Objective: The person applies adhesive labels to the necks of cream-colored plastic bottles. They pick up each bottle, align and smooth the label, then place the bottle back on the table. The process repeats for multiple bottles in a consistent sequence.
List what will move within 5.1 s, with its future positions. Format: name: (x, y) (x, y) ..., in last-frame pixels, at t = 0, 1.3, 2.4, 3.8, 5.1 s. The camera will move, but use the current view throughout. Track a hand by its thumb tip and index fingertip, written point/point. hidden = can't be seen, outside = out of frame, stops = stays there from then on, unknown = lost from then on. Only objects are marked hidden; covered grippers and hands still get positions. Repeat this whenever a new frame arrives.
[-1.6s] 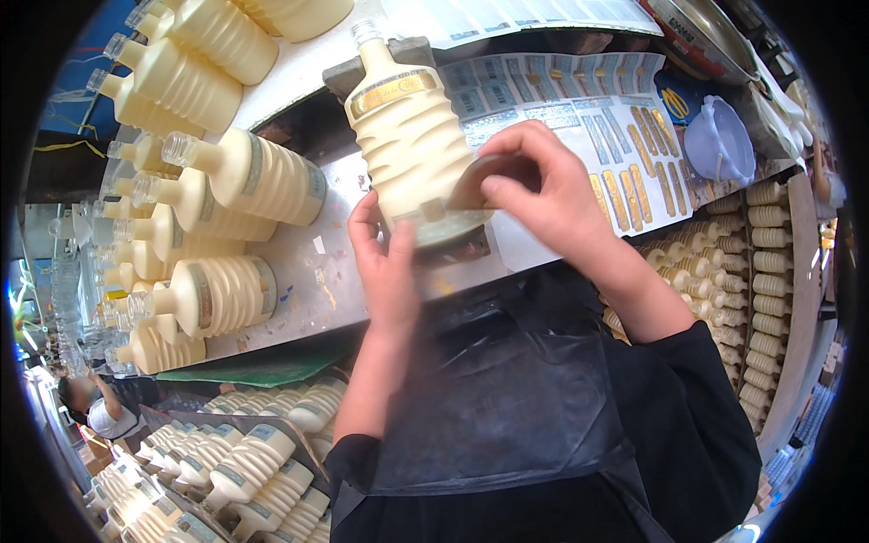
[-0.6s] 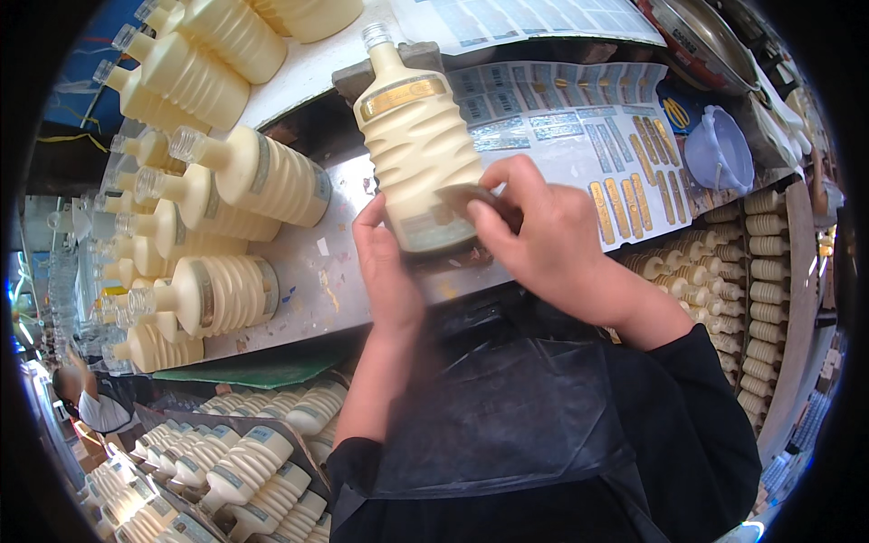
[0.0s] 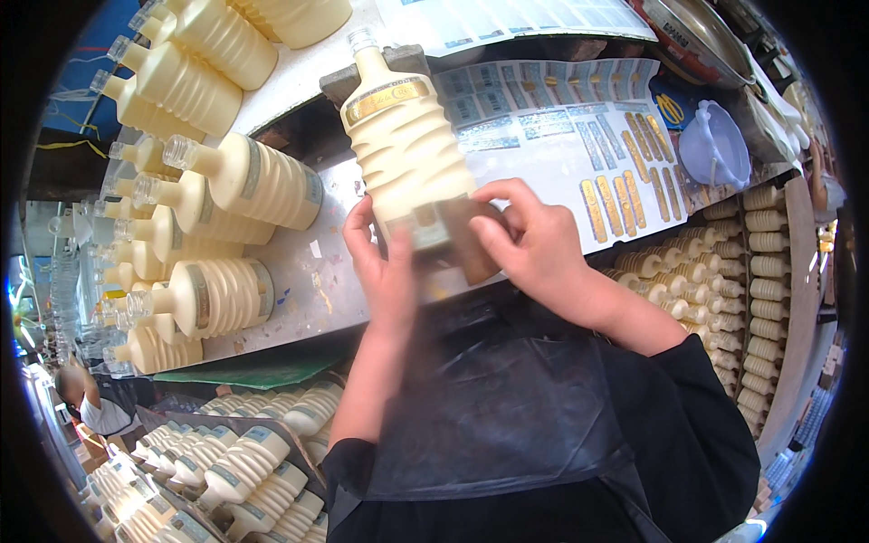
brown flat scraper: (471, 240) (479, 157) hidden (452, 240) (484, 222)
left hand: (404, 224)/(367, 196) (437, 242)/(366, 202) (442, 224)/(389, 195) (399, 205)/(357, 188) (364, 202)/(352, 179)
right hand: (482, 222)/(485, 198) (490, 161)/(502, 128) (467, 261)/(441, 250) (460, 228)/(466, 201) (494, 196)/(495, 176)

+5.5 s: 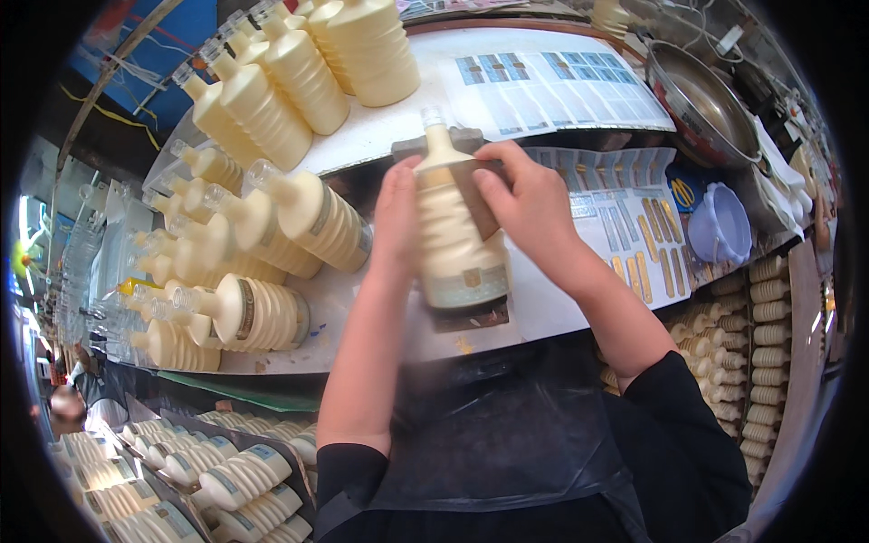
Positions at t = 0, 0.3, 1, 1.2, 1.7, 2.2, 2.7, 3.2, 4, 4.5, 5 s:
cream ribbed bottle: (454, 224) (461, 231) (332, 299) (305, 303) (294, 299) stops
cream ribbed bottle: hidden hidden hidden hidden hidden hidden (73, 350) (416, 261) (456, 229) (447, 227) (459, 223)
brown flat scraper: (477, 197) (511, 171) (555, 218) (552, 228) (526, 229) (551, 227) (536, 255) (533, 297) (533, 305) hidden hidden
gold label strip: (618, 271) (618, 271) (618, 271) (618, 271) (618, 271) (618, 271) (618, 271) (618, 271) (618, 271) (618, 271) (609, 293)
left hand: (402, 169)/(422, 162) (409, 156)/(425, 154) (299, 265)/(288, 269) (285, 270)/(267, 284) (168, 304)/(146, 301) (163, 282)/(148, 290) unknown
right hand: (487, 174)/(488, 158) (520, 177)/(516, 159) (564, 191)/(551, 168) (558, 202)/(544, 183) (529, 202)/(517, 190) (553, 204)/(541, 191) (534, 220)/(523, 224) (476, 243)/(449, 242) (510, 253)/(504, 245) (609, 320)/(611, 307) (603, 334)/(603, 320)

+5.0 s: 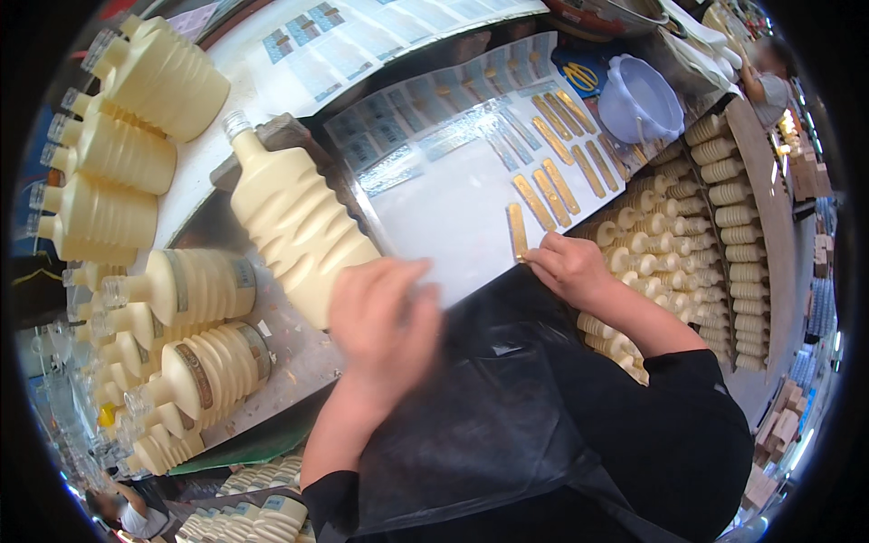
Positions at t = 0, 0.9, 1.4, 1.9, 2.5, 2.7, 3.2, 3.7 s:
brown flat scraper: hidden (404, 238) (368, 223) (361, 226) (359, 225) (359, 225) (377, 221) (373, 221)
gold label strip: (517, 231) (286, 209) (277, 191) stops
left hand: (430, 291)/(417, 262) (261, 212)/(262, 219) (256, 204)/(254, 214) (254, 207)/(251, 221) stops
right hand: (535, 264)/(530, 250) (331, 187)/(334, 194) (308, 164)/(322, 171) (304, 166)/(319, 171) (304, 167)/(321, 173) (303, 168)/(319, 173) (311, 163)/(321, 165) (303, 169)/(317, 165)

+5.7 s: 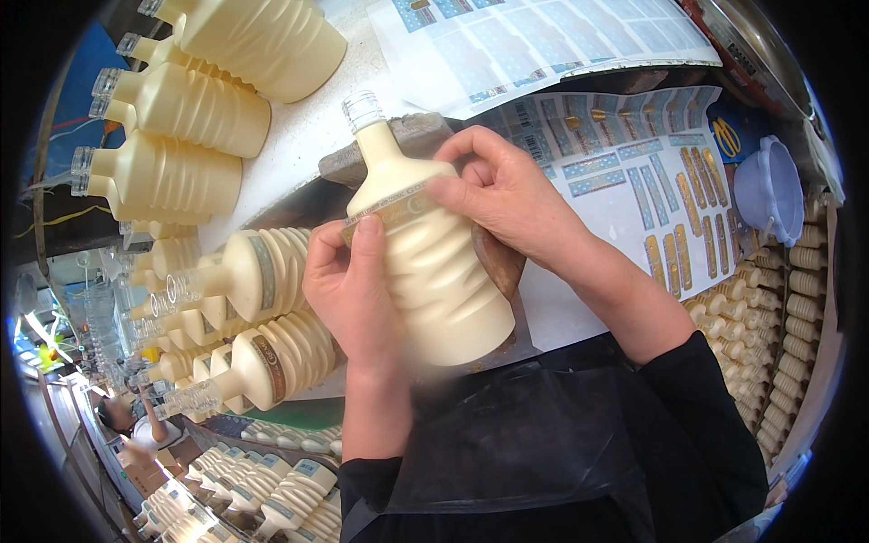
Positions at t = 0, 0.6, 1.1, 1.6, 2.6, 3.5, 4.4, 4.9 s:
brown flat scraper: (502, 263) (492, 271) (505, 265) (504, 266) (510, 271) (516, 263) (499, 268) (472, 268)
gold label strip: (403, 206) (399, 207) (401, 208) (402, 207) (413, 203) stops
right hand: (430, 185)/(440, 170) (415, 200)/(447, 164) (428, 194)/(444, 171) (427, 197)/(444, 171) (433, 205)/(458, 162) (440, 199)/(460, 165) (421, 208)/(453, 160) (406, 200)/(444, 158)

